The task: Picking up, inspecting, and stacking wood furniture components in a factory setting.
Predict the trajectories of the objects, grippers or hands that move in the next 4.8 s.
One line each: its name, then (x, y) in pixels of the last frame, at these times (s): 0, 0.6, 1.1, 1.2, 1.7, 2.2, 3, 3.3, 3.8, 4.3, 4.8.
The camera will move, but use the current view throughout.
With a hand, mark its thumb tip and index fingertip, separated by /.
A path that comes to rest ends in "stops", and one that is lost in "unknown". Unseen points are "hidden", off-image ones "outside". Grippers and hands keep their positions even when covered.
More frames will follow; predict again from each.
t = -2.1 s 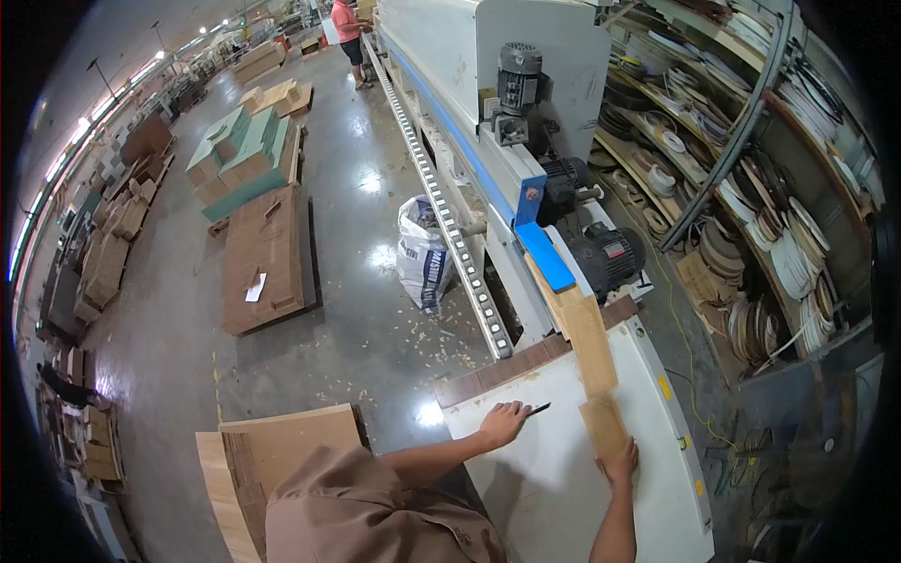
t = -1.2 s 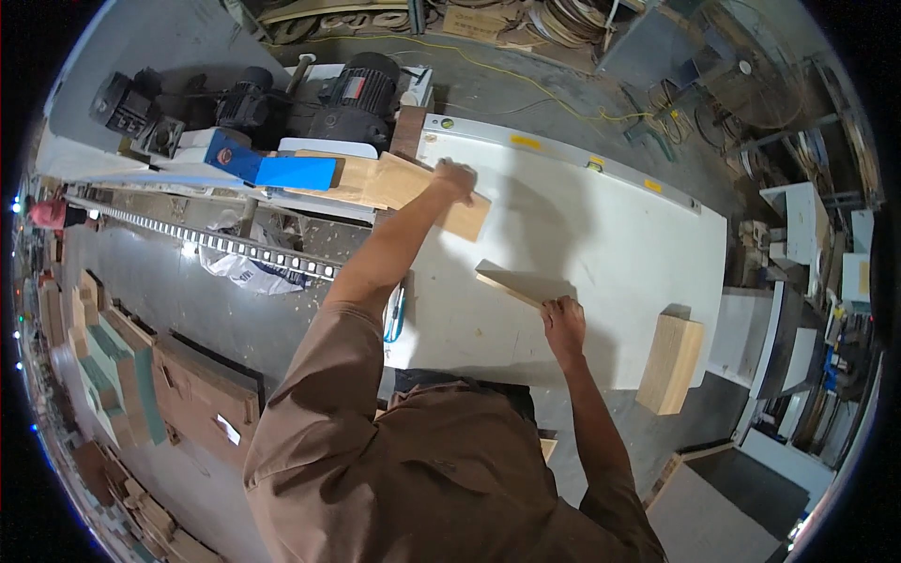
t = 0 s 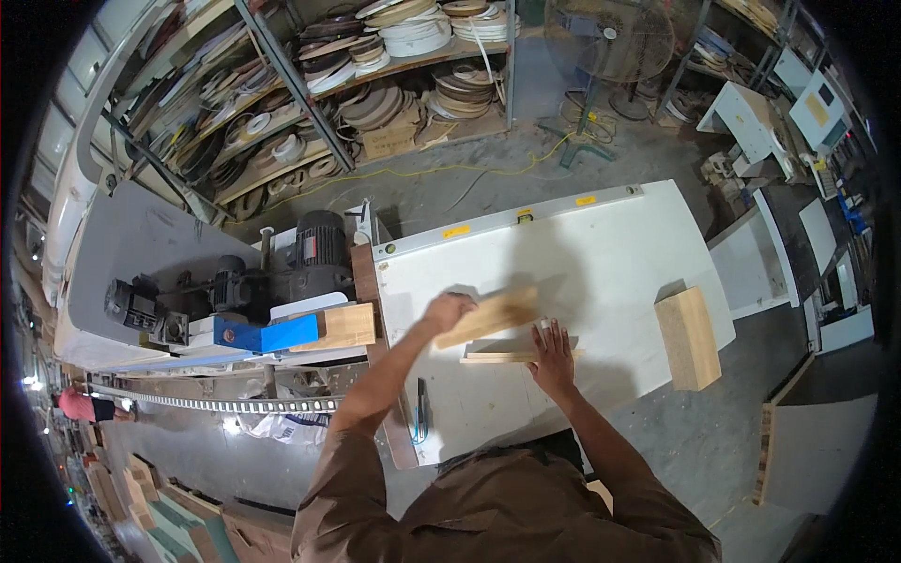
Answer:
light wood board: (487, 317) (511, 351) hidden hidden hidden hidden hidden hidden hidden hidden hidden
light wood board: (338, 328) (355, 329) (446, 303) (481, 317) (510, 343) hidden hidden hidden hidden hidden hidden
left hand: (474, 308)/(473, 306) (364, 337)/(365, 294) (475, 285)/(472, 283) (510, 303)/(511, 300) (533, 363)/(529, 335) (473, 362)/(447, 338) (490, 361)/(463, 337) (491, 358)/(463, 335) (490, 361)/(478, 339) (327, 346)/(318, 305) (315, 349)/(301, 304)
right hand: (528, 361)/(534, 324) (528, 362)/(532, 343) (531, 360)/(535, 331) (526, 357)/(533, 321) (530, 358)/(540, 327) (556, 357)/(564, 332) (559, 357)/(583, 325) (555, 358)/(584, 323) (525, 362)/(530, 338) (513, 361)/(517, 337) (516, 362)/(522, 338)

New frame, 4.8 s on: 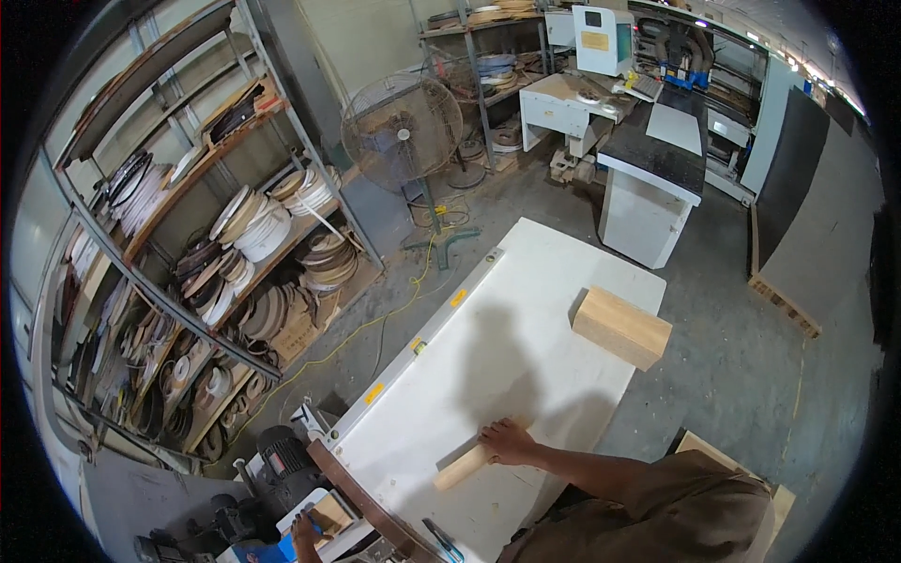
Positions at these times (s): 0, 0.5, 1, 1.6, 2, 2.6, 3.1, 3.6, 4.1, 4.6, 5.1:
light wood board: (331, 514) (342, 508) (347, 476) (466, 446) hidden hidden hidden hidden hidden hidden hidden
left hand: (333, 539)/(299, 509) (338, 521)/(329, 513) (335, 466)/(336, 465) (472, 450)/(468, 437) (433, 480)/(412, 465) (448, 470)/(430, 460) (456, 477)/(421, 462) (458, 487)/(437, 469) (460, 493)/(437, 476) (473, 484)/(450, 468) (380, 520)/(340, 481)
right hand: (493, 459)/(484, 439) (493, 459)/(484, 440) (491, 460)/(478, 437) (488, 460)/(473, 428) (506, 443)/(493, 415) (505, 440)/(515, 397) (508, 441)/(513, 398) (489, 461)/(473, 440) (493, 463)/(478, 443) (509, 453)/(493, 432) (504, 457)/(488, 434)

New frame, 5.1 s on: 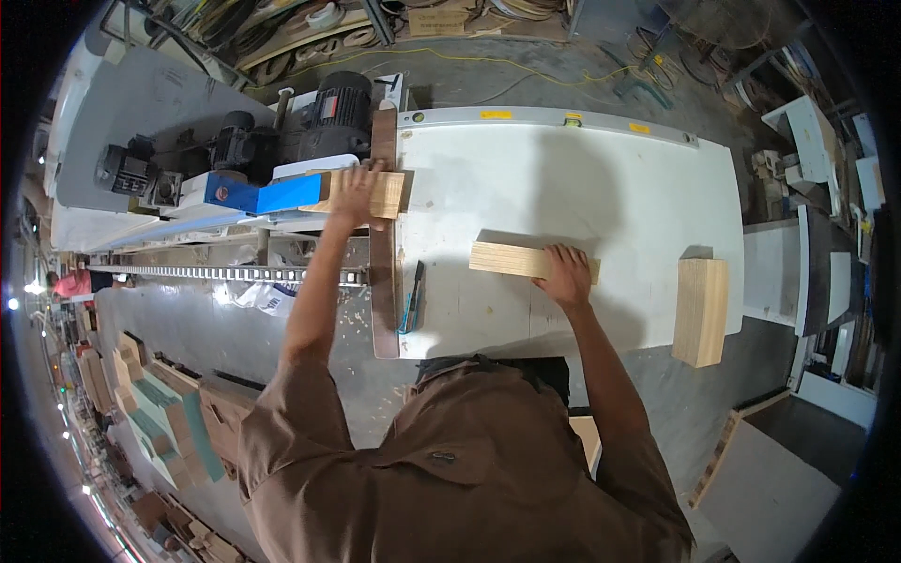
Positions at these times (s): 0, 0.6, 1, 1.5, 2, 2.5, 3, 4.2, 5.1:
bundle of light wood boards: (531, 262) (532, 262) (535, 262) (535, 259) (535, 259) (542, 261) (531, 258) (529, 265) (640, 319)
light wood board: (360, 193) (501, 204) (540, 252) hidden hidden hidden hidden hidden hidden
left hand: (381, 228)/(382, 164) (513, 233)/(522, 186) (528, 261)/(532, 235) (477, 266)/(456, 231) (498, 266)/(472, 232) (492, 273)/(487, 227) (488, 272)/(489, 234) (464, 268)/(444, 227) (620, 316)/(615, 299)
right hand: (536, 279)/(550, 248) (534, 278)/(548, 245) (529, 276)/(550, 235) (569, 286)/(599, 247) (566, 284)/(597, 252) (571, 287)/(594, 248) (533, 264)/(544, 237) (532, 285)/(541, 256) (645, 333)/(638, 319)

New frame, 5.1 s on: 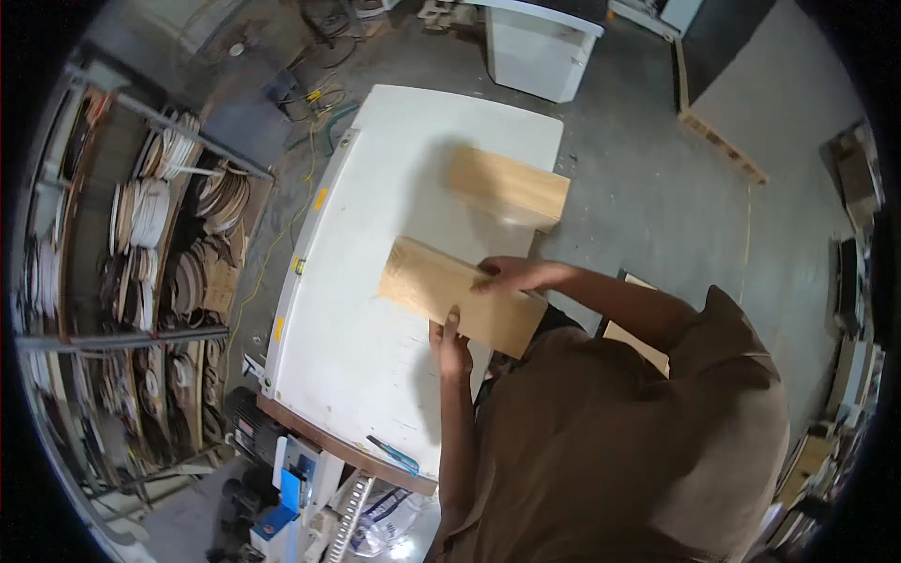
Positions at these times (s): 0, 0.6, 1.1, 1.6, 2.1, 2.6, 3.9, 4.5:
bundle of light wood boards: (462, 296) (490, 207) (495, 192) stops
left hand: (453, 313)/(446, 301) (474, 220)/(470, 221) (479, 191)/(481, 193) (472, 182)/(482, 181) (414, 176)/(406, 187) (404, 189)/(407, 208) (389, 183)/(400, 194) (399, 175)/(412, 188)
right hand: (477, 295)/(475, 283) (505, 162)/(503, 163) (497, 178)/(496, 170) (496, 165)/(494, 163) (560, 193)/(543, 204) (559, 199)/(554, 194) (550, 211)/(533, 227) (540, 203)/(520, 224)

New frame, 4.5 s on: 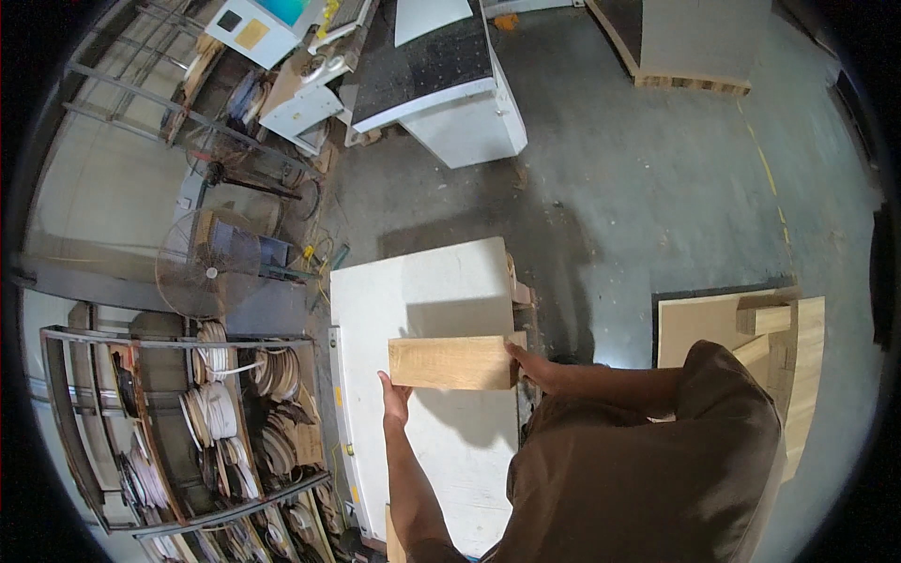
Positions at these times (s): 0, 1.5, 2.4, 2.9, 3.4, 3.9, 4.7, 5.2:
light wood board: (394, 533) (394, 533) (394, 533) (394, 533) (394, 533) (394, 533) (414, 524) (461, 514)
light wood board: hidden hidden hidden (402, 548) (402, 548) (388, 532) (425, 499) (456, 516)
left hand: (377, 372)/(400, 362) (389, 365)/(412, 354) (443, 461)/(449, 459) (476, 480)/(485, 472) (440, 517)/(412, 524) (413, 528)/(378, 513) (457, 489)/(418, 473) (489, 501)/(453, 505)
right hand: (507, 343)/(504, 358) (524, 320)/(520, 339) (577, 349)/(574, 340) (597, 369)/(594, 363) (585, 388)/(579, 386) (630, 429)/(628, 416) (519, 479)/(502, 461) (474, 492)/(461, 486)

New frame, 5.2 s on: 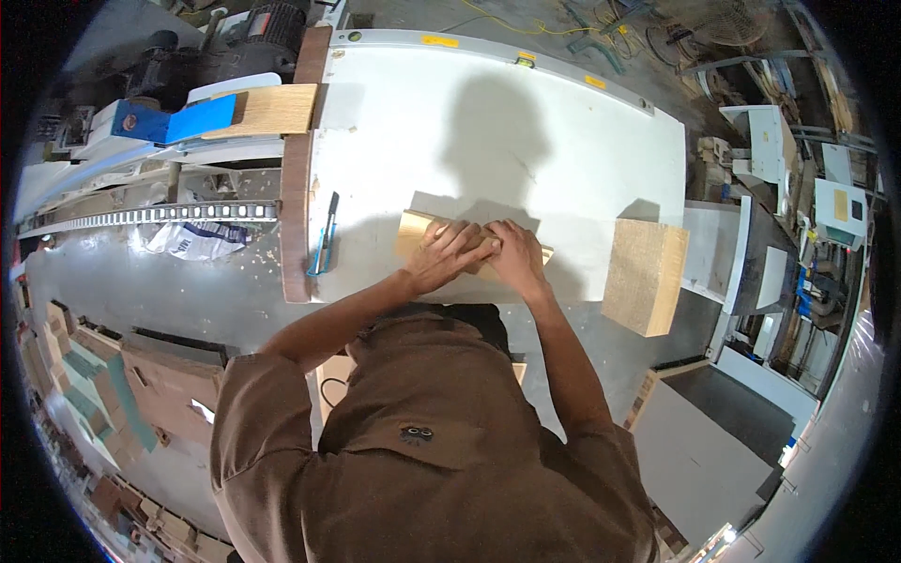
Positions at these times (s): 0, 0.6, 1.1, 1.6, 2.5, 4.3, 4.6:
light wood board: (473, 248) (463, 232) (467, 232) (481, 233) (464, 227) (473, 232) (448, 210)
light wood board: (473, 242) (459, 226) hidden hidden hidden hidden hidden
light wood board: (268, 111) (292, 103) (450, 163) (478, 227) hidden hidden hidden
left hand: (464, 267)/(496, 241) (293, 146)/(312, 71) (429, 186)/(459, 134) (428, 239)/(433, 206) (395, 232)/(388, 202) (430, 230)/(441, 196) (335, 193)/(325, 169)
right hand: (484, 251)/(489, 231) (467, 241)/(472, 226) (461, 240)/(472, 214) (462, 247)/(494, 217) (495, 249)/(519, 229) (443, 212)/(464, 181) (458, 219)/(485, 186)

